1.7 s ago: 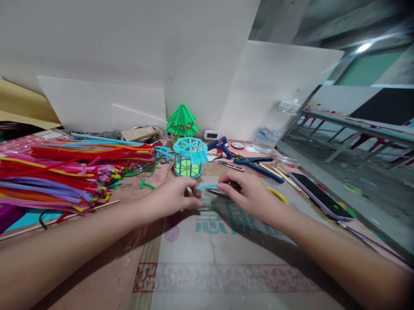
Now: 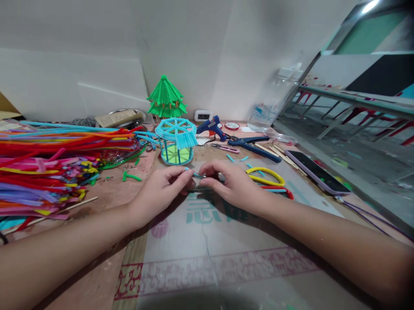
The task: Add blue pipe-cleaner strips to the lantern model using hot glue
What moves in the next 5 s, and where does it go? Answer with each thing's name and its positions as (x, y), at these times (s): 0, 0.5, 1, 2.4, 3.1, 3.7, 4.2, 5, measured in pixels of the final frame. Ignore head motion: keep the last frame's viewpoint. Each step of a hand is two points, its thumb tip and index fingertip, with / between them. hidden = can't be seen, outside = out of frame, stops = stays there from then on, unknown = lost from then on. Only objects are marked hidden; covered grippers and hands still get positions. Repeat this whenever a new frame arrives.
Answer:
long blue pipe cleaner: (199, 177) (198, 175) (201, 172) (194, 173) (194, 172) (193, 172) (205, 170) (205, 170)
left hand: (195, 172)/(194, 186) (196, 178)/(198, 183) (198, 177)/(199, 177) (197, 178)/(200, 177) (198, 178)/(199, 178) (198, 176)/(199, 179) (194, 166)/(191, 176) (195, 167)/(192, 176)
right hand: (202, 178)/(199, 176) (203, 174)/(200, 177) (206, 171)/(202, 173) (204, 175)/(192, 172) (206, 175)/(194, 172) (207, 175)/(193, 174) (210, 173)/(203, 170) (211, 173)/(210, 174)

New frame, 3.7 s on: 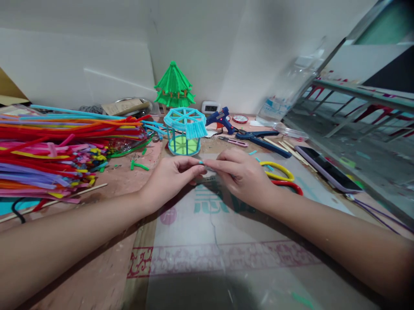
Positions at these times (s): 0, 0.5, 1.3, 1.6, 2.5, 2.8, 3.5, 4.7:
long blue pipe cleaner: (203, 163) (215, 161) (215, 162) (220, 164) (220, 167) (219, 167) (215, 163) (214, 164)
left hand: (209, 167)/(208, 170) (205, 156)/(200, 167) (206, 158)/(201, 167) (207, 159)/(201, 168) stops
right hand: (217, 166)/(202, 165) (220, 164)/(213, 161) (221, 164)/(219, 166) (218, 165)/(211, 163) (216, 168)/(215, 169) (217, 171)/(213, 169) (219, 169)/(219, 167) (220, 169)/(220, 169)

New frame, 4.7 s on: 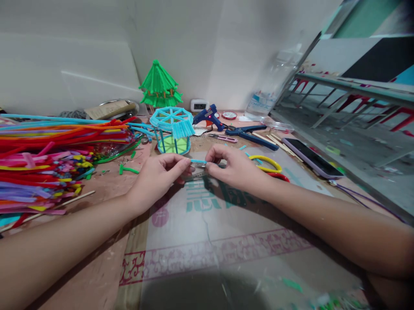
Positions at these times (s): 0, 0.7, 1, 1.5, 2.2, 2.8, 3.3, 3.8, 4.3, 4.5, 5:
scissors with red and yellow handles: (260, 168) (260, 168) (260, 168) (260, 168) (260, 168) (260, 168) (260, 168) (260, 168) (254, 157) (252, 152) (231, 156)
long blue pipe cleaner: (203, 162) (203, 162) (203, 162) (204, 158) hidden hidden (294, 156) (287, 81) (231, 41) (224, 30) (225, 125)
short blue pipe-cleaner pieces: hidden hidden hidden hidden hidden hidden hidden (147, 78) (132, 62) (117, 47) (182, 120)
left hand: (195, 159)/(193, 169) (194, 159)/(192, 169) (194, 159)/(192, 169) (193, 161)/(191, 170) (210, 156)/(213, 147) (214, 163)/(217, 161) (207, 142)/(203, 151) (155, 55)/(151, 78) (136, 34)/(144, 71) (113, 8)/(134, 58) (184, 114)/(177, 122)
right hand: (209, 167)/(209, 166) (209, 167)/(208, 167) (209, 167)/(209, 166) (212, 161)/(211, 162) (217, 155)/(218, 158) (218, 154)/(219, 157) (223, 156)/(211, 151) (255, 164)/(234, 164) unknown

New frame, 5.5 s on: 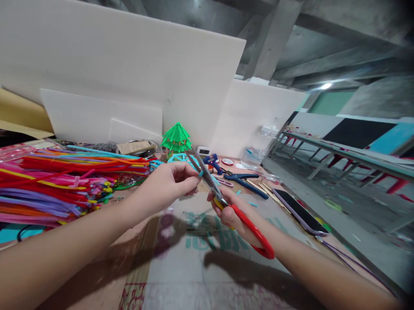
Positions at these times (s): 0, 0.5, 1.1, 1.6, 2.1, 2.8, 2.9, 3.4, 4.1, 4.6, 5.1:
scissors with red and yellow handles: (224, 202) (220, 218) (204, 220) stops
long blue pipe cleaner: (219, 179) (202, 199) (195, 199) (209, 170) (215, 157) (194, 139) (195, 141) (199, 135) (208, 137) (207, 124) (205, 126)
short blue pipe-cleaner pieces: (199, 176) (172, 141) (191, 168) (193, 175) (200, 183) (196, 168) (196, 169) (197, 172) (200, 179) (200, 179) (196, 181)
left hand: (200, 181)/(198, 183) (178, 143)/(175, 142) (194, 169)/(190, 168) (198, 179)/(191, 181) (208, 187)/(202, 187) (203, 170)/(201, 173) (202, 170)/(201, 173) (204, 175)/(198, 178) (206, 181)/(200, 183) (207, 180)/(201, 184) (203, 175)/(196, 180)
right hand: (224, 211)/(209, 203) (210, 223)/(204, 208) (203, 200)/(198, 195) (213, 182)/(206, 182) (219, 165)/(214, 156) (198, 193)/(195, 193) (198, 193)/(195, 194) (203, 189)/(204, 201) (201, 188)/(205, 202) (200, 188)/(200, 203) (204, 185)/(206, 201)

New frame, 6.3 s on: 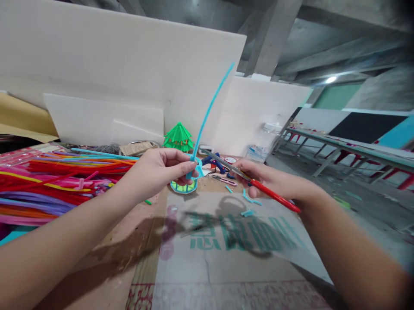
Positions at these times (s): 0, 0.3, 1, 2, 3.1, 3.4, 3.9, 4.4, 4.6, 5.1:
scissors with red and yellow handles: (225, 191) (229, 184) (230, 186) (230, 186) (230, 184) (233, 196) (208, 213) stops
long blue pipe cleaner: (207, 116) (219, 129) (219, 140) (221, 138) (215, 145) (218, 166) (222, 204) (224, 187) (224, 192) (239, 150)
short blue pipe-cleaner pieces: (190, 171) (194, 182) (195, 184) (194, 184) (193, 184) (190, 170) (185, 164) (190, 172) stops
left hand: (200, 165)/(193, 169) (207, 179)/(201, 181) (207, 183)/(202, 181) (202, 180)/(201, 182) (203, 180)/(201, 183) (198, 169)/(193, 171) (194, 162)/(188, 163) (199, 170)/(192, 171) stops

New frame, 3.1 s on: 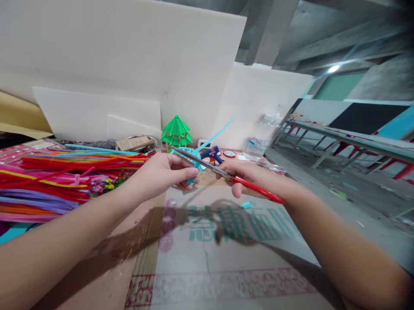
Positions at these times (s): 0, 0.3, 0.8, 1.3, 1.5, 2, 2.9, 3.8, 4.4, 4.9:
scissors with red and yellow handles: (229, 177) (232, 189) (207, 206) stops
long blue pipe cleaner: (213, 138) (216, 159) (222, 197) (224, 180) (223, 185) (238, 142) (221, 142) (231, 147) (222, 142) (220, 142)
short blue pipe-cleaner pieces: (191, 177) (187, 163) (183, 157) (188, 165) (188, 166) (188, 165) (200, 184) stops
left hand: (201, 173)/(199, 176) (195, 161)/(191, 164) (191, 154)/(186, 156) (197, 163)/(190, 165) (198, 163)/(191, 165) (198, 163)/(192, 165) (207, 182)/(202, 185) (209, 184)/(205, 188) stops
right hand: (225, 187)/(219, 183) (227, 201)/(219, 193) (225, 186)/(219, 189) (231, 174)/(225, 174) (227, 180)/(221, 181) (249, 148)/(248, 149) (203, 177)/(209, 177) (211, 168)/(219, 169) (204, 175)/(211, 175) (204, 173)/(211, 175)

